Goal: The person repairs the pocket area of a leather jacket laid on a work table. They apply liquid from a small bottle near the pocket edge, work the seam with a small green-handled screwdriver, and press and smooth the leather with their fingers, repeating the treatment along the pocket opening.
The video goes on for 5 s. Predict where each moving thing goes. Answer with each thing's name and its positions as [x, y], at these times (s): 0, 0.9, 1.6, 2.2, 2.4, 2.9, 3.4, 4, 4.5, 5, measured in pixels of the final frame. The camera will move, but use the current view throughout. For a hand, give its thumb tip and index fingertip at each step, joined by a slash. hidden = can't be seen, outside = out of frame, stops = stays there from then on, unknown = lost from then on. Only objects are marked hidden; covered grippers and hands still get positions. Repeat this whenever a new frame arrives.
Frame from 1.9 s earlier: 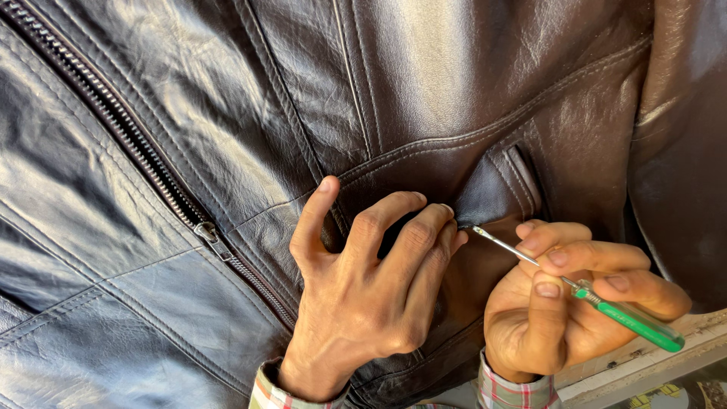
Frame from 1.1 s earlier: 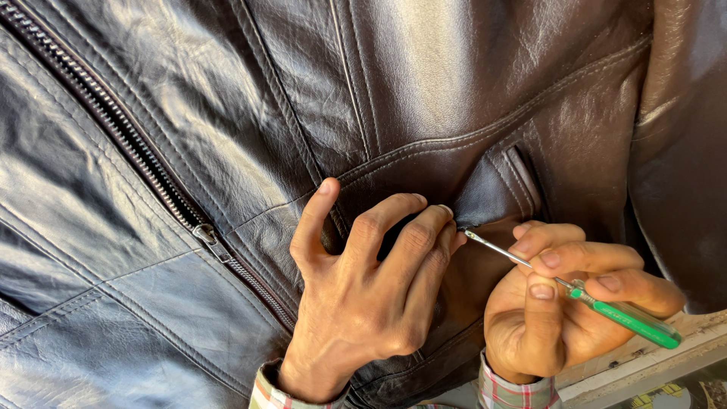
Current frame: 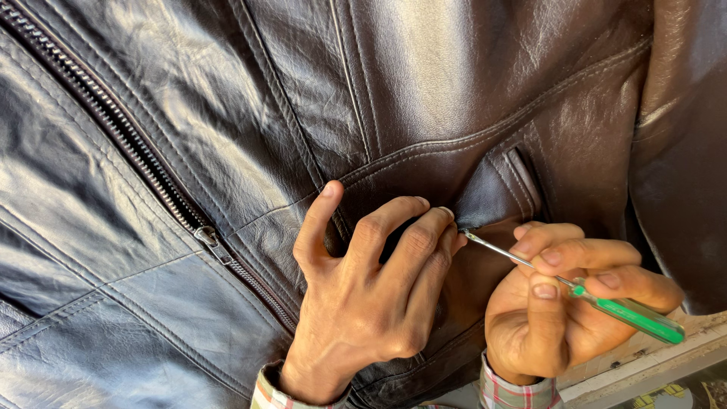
small green-handled screwdriver: [578, 290] [587, 290] [583, 288] [581, 298] [571, 295] [581, 297] [622, 272] hidden hidden outside
right hand: [564, 272]/[616, 262] [572, 278]/[626, 261] [567, 271]/[621, 263] [559, 275]/[612, 270] [551, 275]/[605, 275] [564, 278]/[614, 274] [604, 254]/[649, 245] unknown

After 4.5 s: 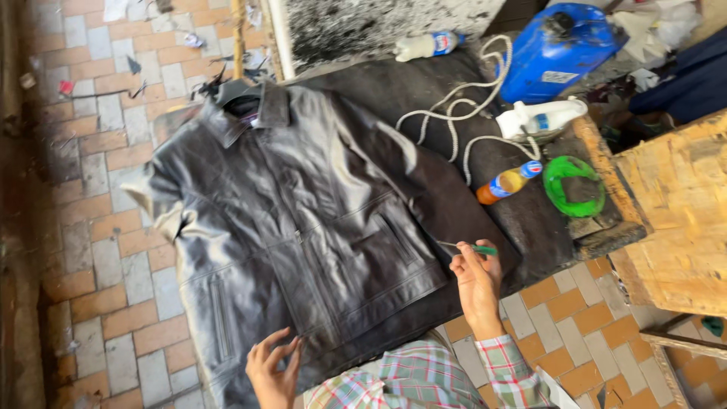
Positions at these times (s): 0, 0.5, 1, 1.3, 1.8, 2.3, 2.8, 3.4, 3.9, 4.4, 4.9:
small green-handled screwdriver: [471, 248] [556, 224] [582, 248] [612, 263] hidden hidden hidden [485, 187] stops
small Pepsi bottle of amber liquid: [508, 183] [508, 183] [508, 183] [508, 183] [508, 183] [508, 183] [521, 182] [445, 250] [420, 252] [428, 245] [435, 248]
left hand: [302, 332]/[296, 333] [379, 282]/[379, 271] [423, 284]/[418, 264] [425, 291]/[425, 276] [430, 285]/[434, 273] [413, 299]/[415, 288] [424, 292]/[424, 284] [445, 221]/[448, 200] [421, 216]/[402, 223] [415, 222]/[414, 208] [430, 223]/[416, 222]
right hand: [467, 239]/[478, 229] [563, 204]/[574, 207] [588, 223]/[592, 221] [628, 232]/[622, 248] [627, 257]/[631, 256] [575, 286]/[572, 285] [500, 189]/[533, 152] [440, 266]/[447, 234] [421, 268]/[439, 236] [424, 266]/[440, 229] [428, 266]/[449, 232]

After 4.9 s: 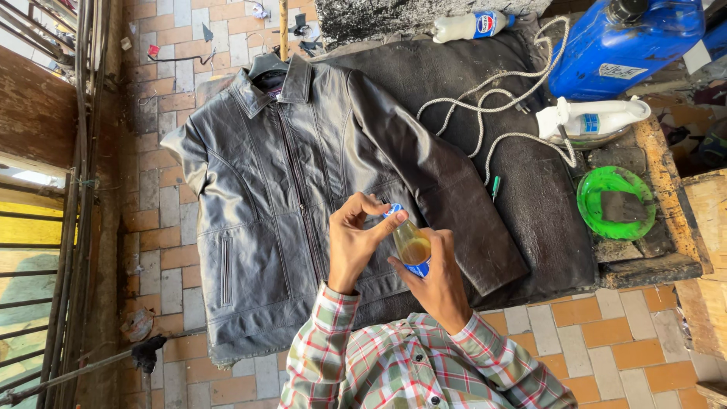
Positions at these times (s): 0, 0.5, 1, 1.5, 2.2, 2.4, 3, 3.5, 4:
small Pepsi bottle of amber liquid: [412, 244] [406, 261] [391, 249] [407, 259] [395, 247] [399, 265] [466, 225] [670, 130] [675, 131]
left hand: [398, 217]/[384, 215] [391, 213]/[400, 188] [398, 193]/[405, 186] [423, 211]/[428, 197] [394, 176]/[389, 212] [397, 181]/[385, 215] [367, 215]/[353, 222] [354, 260]/[351, 264] [397, 219]/[397, 223]
right hand: [392, 260]/[420, 230] [386, 273]/[395, 249] [376, 271]/[386, 246] [381, 278]/[387, 269] [390, 271]/[399, 249] [393, 302]/[392, 287] [454, 242]/[455, 222] [647, 88]/[709, 68] [678, 78]/outside

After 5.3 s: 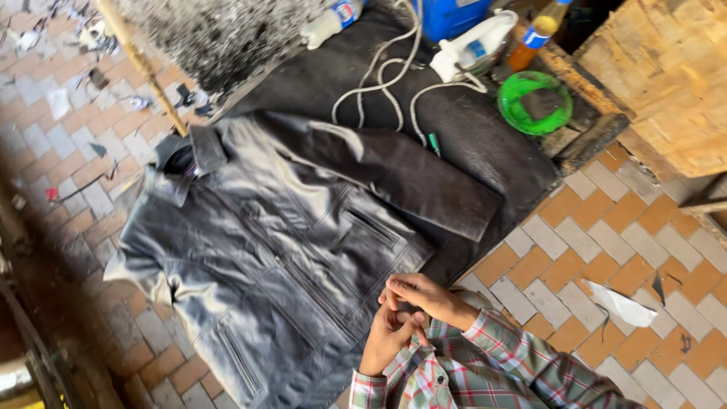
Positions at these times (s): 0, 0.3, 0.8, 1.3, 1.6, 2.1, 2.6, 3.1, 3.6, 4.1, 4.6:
small green-handled screwdriver: [435, 147] [435, 147] [435, 147] [435, 147] [435, 147] [435, 147] [435, 147] [435, 147] [435, 147] [435, 147] [409, 183]
left hand: [417, 310]/[415, 304] [367, 321]/[370, 320] [345, 269]/[334, 253] [360, 249]/[310, 213] [348, 252]/[298, 231] [340, 248]/[316, 231] [355, 265]/[336, 247] [356, 268]/[345, 254] [353, 268]/[350, 251] [343, 276]/[346, 267] [348, 254]/[331, 238]
right hand: [389, 279]/[391, 300] [401, 285]/[397, 288] [357, 255]/[344, 236] [342, 236]/[327, 204] [347, 234]/[336, 202] [371, 223]/[362, 207] [384, 228]/[380, 212] [383, 228]/[383, 215] [385, 235]/[383, 229] [457, 166]/[459, 160] unknown

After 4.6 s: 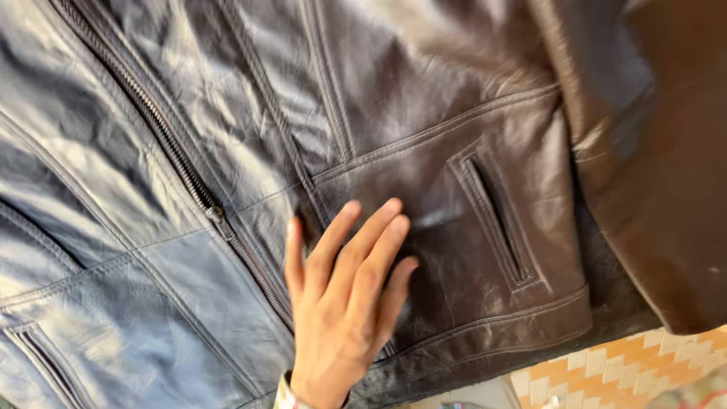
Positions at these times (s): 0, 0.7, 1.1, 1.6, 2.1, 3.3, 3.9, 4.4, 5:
small green-handled screwdriver: [675, 166] [487, 297] [474, 297] [481, 295] [486, 295] [493, 294] [491, 292] [478, 294] [472, 294]
left hand: [401, 262]/[387, 225] [402, 250]/[385, 221] stops

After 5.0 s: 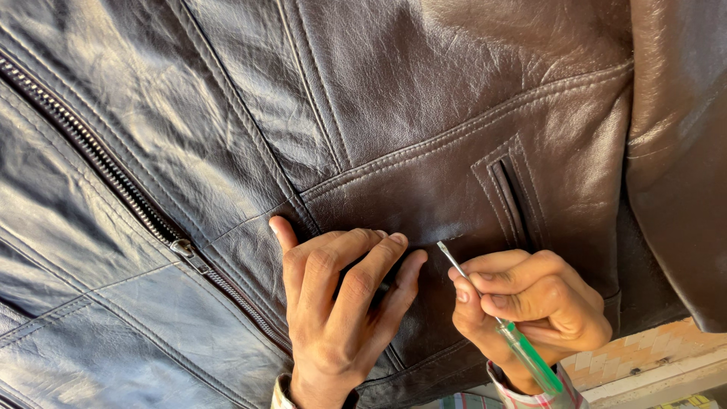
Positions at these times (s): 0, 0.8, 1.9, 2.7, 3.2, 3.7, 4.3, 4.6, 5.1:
small green-handled screwdriver: [503, 325] [505, 316] [505, 327] [536, 325] [540, 315] [544, 311] [541, 316] [541, 316] [527, 315]
left hand: [416, 259]/[397, 239] [415, 259]/[397, 241] [415, 260]/[397, 242] [427, 269]/[392, 271] [335, 265]/[335, 275] [293, 274]/[293, 290] [272, 328]/[283, 309] [328, 316]/[347, 310] [381, 254]/[382, 235]
right hand: [454, 279]/[489, 296] [457, 272]/[492, 286] [454, 294]/[491, 303] [500, 282]/[537, 287] [509, 268]/[553, 269] [515, 261]/[552, 262] [514, 269]/[556, 267] [509, 267]/[549, 267] [491, 270]/[528, 276]

